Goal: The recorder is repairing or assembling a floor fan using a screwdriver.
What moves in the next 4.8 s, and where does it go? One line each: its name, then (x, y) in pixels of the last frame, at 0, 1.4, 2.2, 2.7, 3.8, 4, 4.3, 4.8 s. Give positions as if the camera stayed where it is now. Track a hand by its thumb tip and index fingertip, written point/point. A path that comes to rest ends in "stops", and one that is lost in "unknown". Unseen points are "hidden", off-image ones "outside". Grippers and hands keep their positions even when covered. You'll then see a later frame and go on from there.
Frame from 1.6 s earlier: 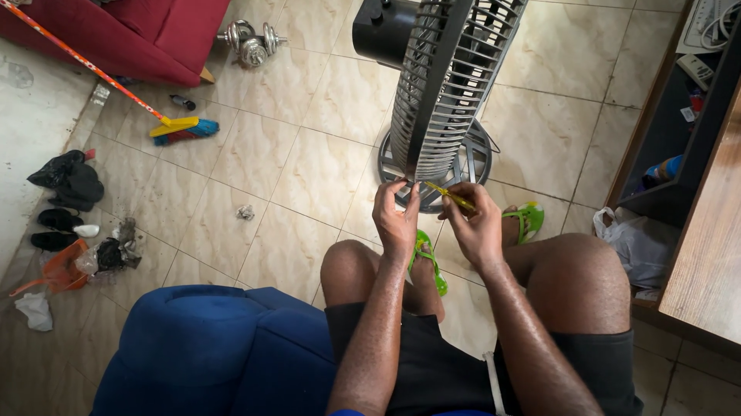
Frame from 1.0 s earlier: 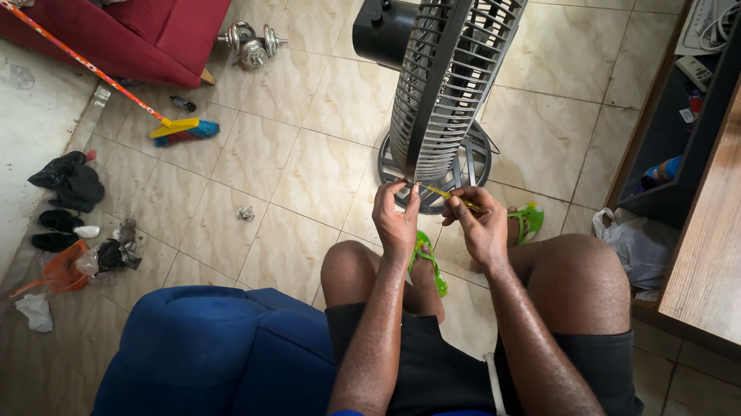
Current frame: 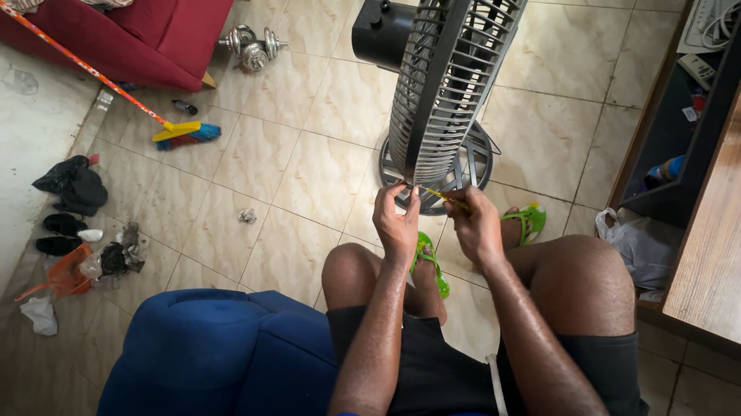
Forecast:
black pedestal fan: (442, 87) (441, 88) (399, 82) (370, 102) (322, 95) (316, 98) (314, 99) (342, 104)
yellow screwdriver: (448, 199) (452, 199) (497, 177) (555, 178) (613, 215) outside (738, 192) outside
left hand: (416, 191)/(405, 185) (410, 191)/(398, 184) (313, 178)/(306, 168) (282, 152)/(279, 145) (273, 146)/(272, 143) (274, 150)/(271, 145) (278, 155)/(275, 151) (283, 169)/(285, 166)
right hand: (445, 205)/(449, 197) (447, 202)/(450, 198) (498, 185)/(494, 178) (550, 181)/(547, 179) (610, 231)/(611, 222) (701, 221)/(713, 217) (725, 192)/(736, 191) (726, 166)/(732, 173)

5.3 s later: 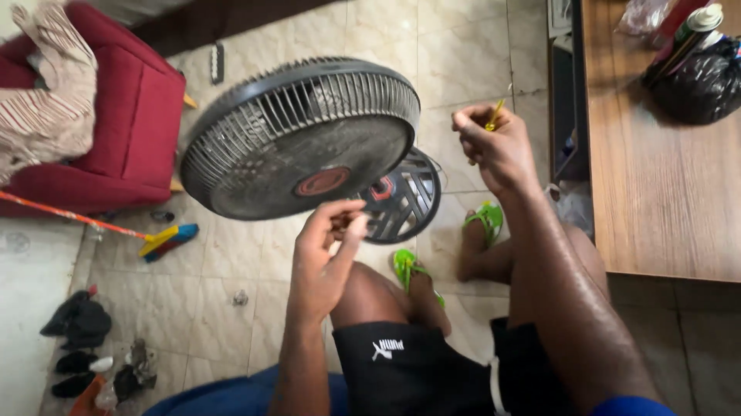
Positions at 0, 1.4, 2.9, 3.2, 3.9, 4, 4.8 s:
yellow screwdriver: (493, 118) (472, 87) (455, 92) (454, 91) (450, 91) (448, 93) (460, 88)
left hand: (355, 223)/(353, 205) (414, 76)/(427, 82) (411, 76)/(416, 74) (408, 72)/(412, 78) (408, 71)/(411, 73) (407, 72)/(411, 71) (420, 96)/(417, 86)
right hand: (459, 121)/(462, 120) (433, 91)/(437, 88) (427, 97)/(433, 100) (426, 97)/(433, 99) (425, 97)/(431, 95) (426, 96)/(429, 92) (426, 97)/(437, 93)

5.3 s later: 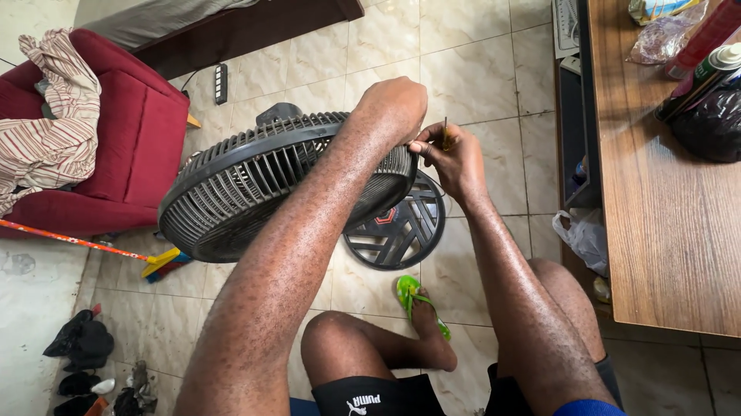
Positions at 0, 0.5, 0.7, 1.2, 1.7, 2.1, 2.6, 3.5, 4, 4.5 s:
yellow screwdriver: (445, 136) (445, 139) (450, 144) (431, 174) (437, 163) (437, 161) (436, 162) (428, 160) (439, 166) (434, 167)
left hand: (405, 132)/(402, 125) (411, 146)/(402, 127) (403, 130)/(408, 129) (406, 135)/(412, 132) (408, 136)/(412, 132) (407, 131)/(413, 129) (405, 131)/(413, 129) (402, 123)/(412, 125) (400, 121)/(410, 125) (405, 117)/(409, 123)
right hand: (412, 145)/(420, 143) (414, 146)/(419, 144) (429, 152)/(427, 133) (437, 179)/(435, 174) (442, 169)/(441, 166) (439, 168)/(439, 165) (437, 170)/(438, 166) (433, 169)/(434, 158) (431, 167)/(437, 157) (428, 166)/(438, 160)

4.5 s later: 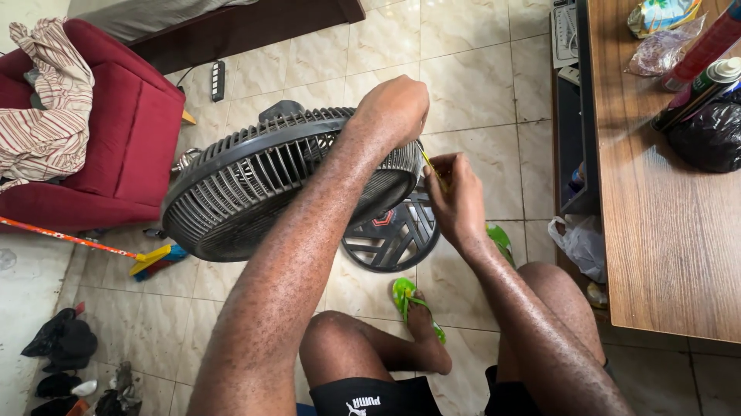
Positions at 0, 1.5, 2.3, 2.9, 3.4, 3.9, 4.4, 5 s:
yellow screwdriver: (433, 170) (429, 167) (431, 159) (426, 156) stops
left hand: (406, 120)/(410, 127) (402, 114)/(405, 119) (400, 112)/(403, 117) (401, 116)/(403, 119) (396, 114)/(399, 120) stops
right hand: (427, 169)/(437, 164) (423, 168)/(434, 160) (437, 157)/(429, 171) (426, 161)/(436, 162) (426, 161)/(430, 174) (429, 157)/(443, 168) (427, 159)/(437, 172) (428, 157)/(429, 178)

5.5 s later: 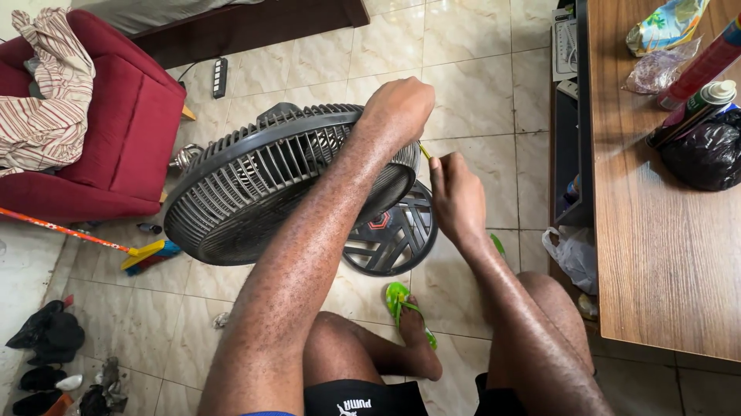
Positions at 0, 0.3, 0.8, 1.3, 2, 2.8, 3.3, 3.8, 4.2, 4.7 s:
black pedestal fan: (292, 184) (293, 184) (293, 184) (296, 183) (288, 188) (289, 202) (284, 200) stops
yellow screwdriver: (430, 158) (434, 164) (429, 158) (429, 158) (442, 161) (332, 182) (329, 170) (326, 169) (323, 164) (321, 165)
left hand: (404, 117)/(408, 121) (402, 117)/(406, 125) (404, 118)/(408, 124) (409, 116)/(413, 121) (387, 127)/(399, 121) (286, 139)/(270, 125) (288, 128)/(276, 129) stops
right hand: (433, 160)/(439, 169) (444, 156)/(429, 170) (437, 159)/(428, 169) (433, 159)/(432, 167) (444, 163)/(443, 168) (333, 196)/(339, 174) (321, 175)/(327, 155) (318, 173)/(324, 155) (317, 173)/(321, 154) (314, 172)/(317, 152)

